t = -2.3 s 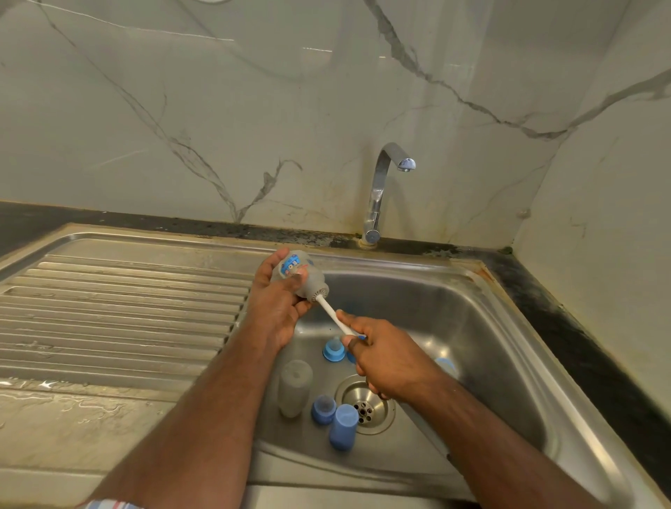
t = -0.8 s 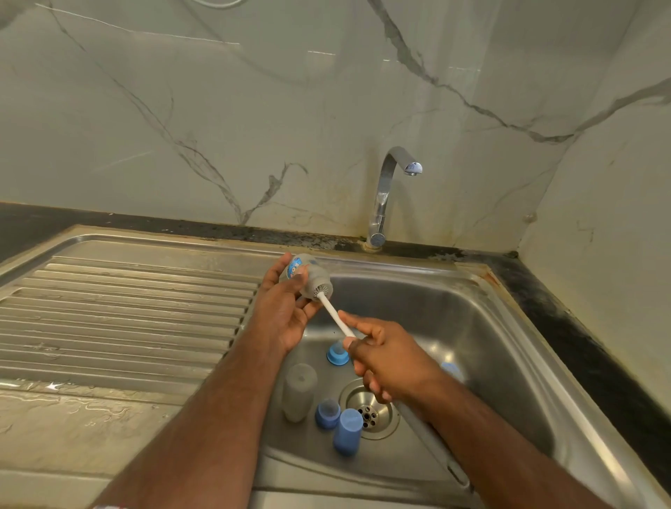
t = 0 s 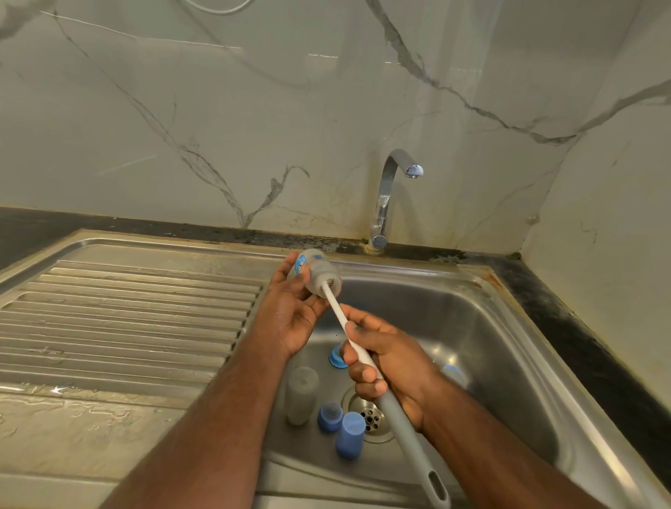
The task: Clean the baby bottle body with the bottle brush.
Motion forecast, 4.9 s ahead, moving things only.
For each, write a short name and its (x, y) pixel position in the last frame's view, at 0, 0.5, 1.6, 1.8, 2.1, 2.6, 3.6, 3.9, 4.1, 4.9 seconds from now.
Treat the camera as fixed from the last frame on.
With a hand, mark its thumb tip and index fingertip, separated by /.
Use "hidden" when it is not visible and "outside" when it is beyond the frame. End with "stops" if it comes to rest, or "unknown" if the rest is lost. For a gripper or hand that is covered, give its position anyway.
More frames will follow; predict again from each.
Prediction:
white and grey bottle brush: (366, 359) (363, 357) (365, 363) (366, 357) (366, 365) (368, 363) (359, 361) (367, 351) (369, 344) (368, 353)
right hand: (345, 327)/(335, 306) (345, 327)/(334, 306) (347, 344)/(335, 314) (348, 332)/(337, 313) (347, 342)/(337, 314) (349, 336)/(339, 314) (339, 337)/(328, 313) (353, 335)/(338, 304) (357, 343)/(343, 296) (351, 332)/(338, 301)

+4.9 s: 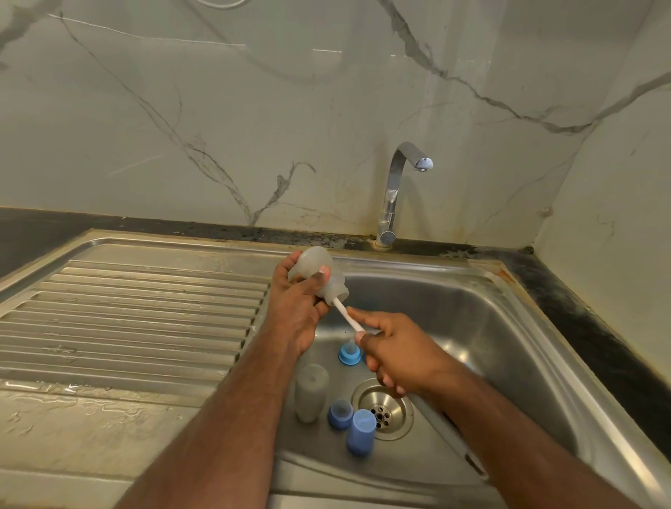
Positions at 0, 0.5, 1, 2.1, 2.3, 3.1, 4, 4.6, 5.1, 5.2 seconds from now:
white and grey bottle brush: (379, 351) (379, 353) (378, 354) (388, 335) (383, 347) (383, 346) (389, 340) (389, 346) stops
left hand: (329, 271)/(308, 254) (331, 274)/(312, 256) (327, 272)/(311, 251) (332, 266)/(319, 251) (340, 277)/(323, 252) (329, 267)/(320, 250) (335, 273)/(324, 256) (332, 273)/(318, 253) stops
right hand: (361, 329)/(347, 298) (360, 332)/(346, 300) (361, 333)/(347, 304) (371, 337)/(360, 276) (366, 331)/(353, 291) (367, 322)/(351, 298) (375, 319)/(363, 293) (379, 325)/(366, 299) (375, 329)/(362, 304) (370, 333)/(359, 305)

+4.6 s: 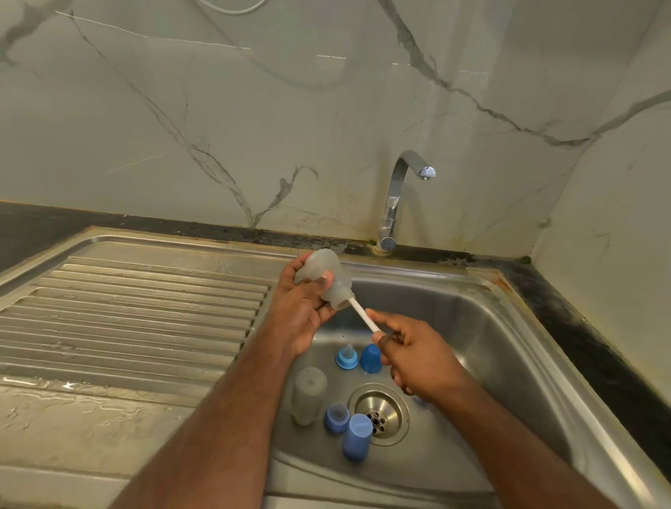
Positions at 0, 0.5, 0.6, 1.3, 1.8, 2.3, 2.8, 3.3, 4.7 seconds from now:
left hand: (333, 277)/(320, 256) (331, 277)/(317, 256) (332, 278)/(316, 256) (323, 275)/(304, 259) (328, 277)/(310, 260) (324, 275)/(307, 260) (325, 276)/(308, 261) stops
right hand: (379, 330)/(366, 304) (375, 334)/(362, 308) (370, 337)/(359, 309) (377, 335)/(359, 302) (371, 334)/(359, 305) (370, 336)/(358, 309) (369, 338)/(355, 313) (361, 340)/(350, 313) (367, 340)/(356, 315)

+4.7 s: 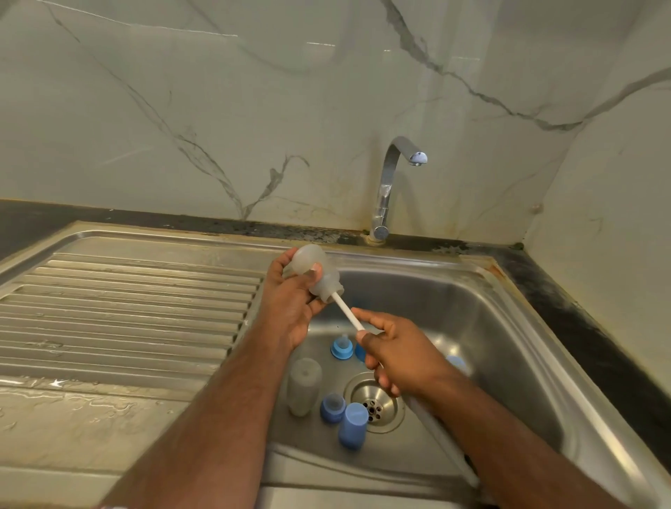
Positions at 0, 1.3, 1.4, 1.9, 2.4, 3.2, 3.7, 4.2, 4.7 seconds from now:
white and grey bottle brush: (375, 349) (381, 338) (383, 338) (380, 348) (393, 329) (377, 348) (374, 345) stops
right hand: (361, 329)/(350, 304) (362, 321)/(353, 294) (366, 316)/(357, 291) (363, 328)/(348, 305) (390, 332)/(362, 284) (361, 326)/(347, 301) (356, 326)/(342, 301) (355, 327)/(343, 301) (359, 326)/(350, 294)

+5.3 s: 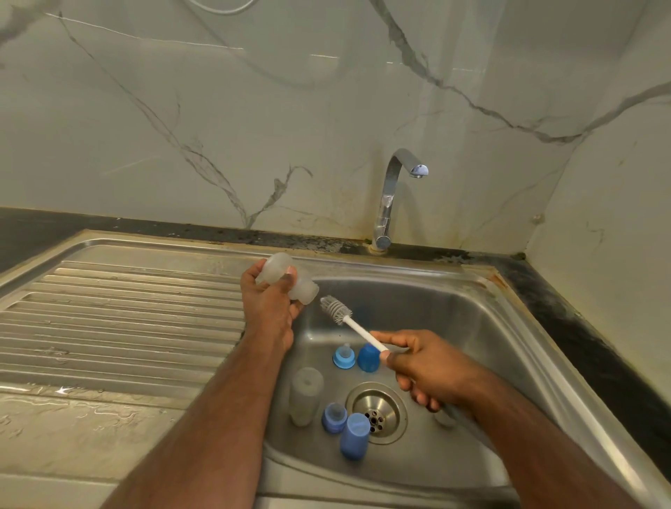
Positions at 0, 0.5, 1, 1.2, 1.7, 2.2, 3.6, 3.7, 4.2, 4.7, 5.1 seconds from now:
small translucent baby bottle with blue print: (286, 278) (320, 282) (321, 283) (331, 285) (331, 285) (326, 285) (336, 292) stops
white and grey bottle brush: (404, 367) (397, 351) (394, 346) (403, 339) (400, 339) (390, 339) (403, 335) (411, 336) (399, 335) (399, 335) (407, 332)
left hand: (294, 270)/(272, 262) (321, 275)/(312, 260) (322, 275)/(312, 260) (331, 279)/(321, 258) (331, 280)/(320, 259) (326, 277)/(316, 259) (344, 309)/(329, 267) (343, 312)/(329, 268) (342, 307)/(325, 268) (343, 304)/(324, 267) (345, 299)/(322, 268)
right hand: (384, 349)/(368, 327) (378, 323)/(371, 303) (378, 322)/(371, 299) (389, 313)/(386, 289) (383, 317)/(378, 295) (380, 320)/(373, 297) (385, 316)/(379, 293) (389, 316)/(384, 293) (383, 317)/(378, 292) (384, 318)/(378, 292) (389, 313)/(387, 289)

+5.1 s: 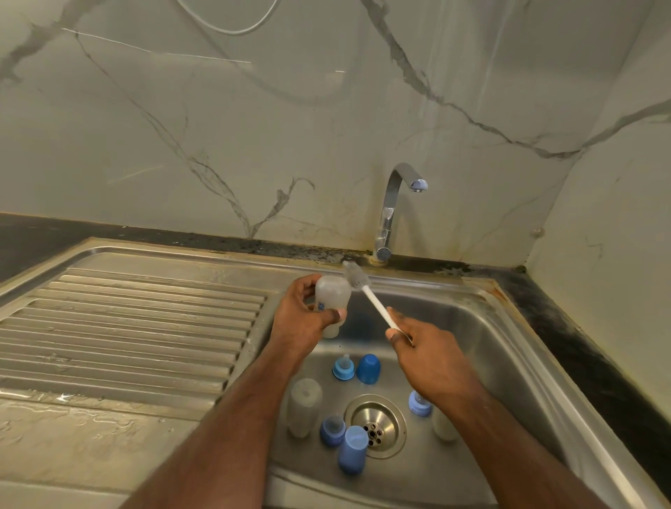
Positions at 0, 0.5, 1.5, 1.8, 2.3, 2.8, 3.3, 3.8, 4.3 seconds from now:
small translucent baby bottle with blue print: (332, 302) (337, 303) (330, 292) (329, 293) (331, 299) (330, 295) (327, 294) (326, 291) (325, 288)
white and grey bottle brush: (406, 344) (398, 346) (399, 350) (392, 349) (396, 351) (395, 353) (389, 354) (392, 349) (399, 348)
left hand: (345, 310)/(322, 279) (337, 299)/(328, 285) (324, 289)/(314, 279) (324, 290)/(314, 278) (332, 298)/(317, 285) (324, 291)/(316, 280) (316, 288)/(314, 285) (312, 284)/(312, 288) (310, 284)/(314, 292)
right hand: (388, 325)/(386, 301) (380, 326)/(378, 302) (382, 325)/(380, 301) (374, 326)/(373, 301) (381, 327)/(379, 302) (375, 332)/(373, 306) (371, 336)/(368, 308) (375, 332)/(372, 305) (378, 331)/(376, 304)

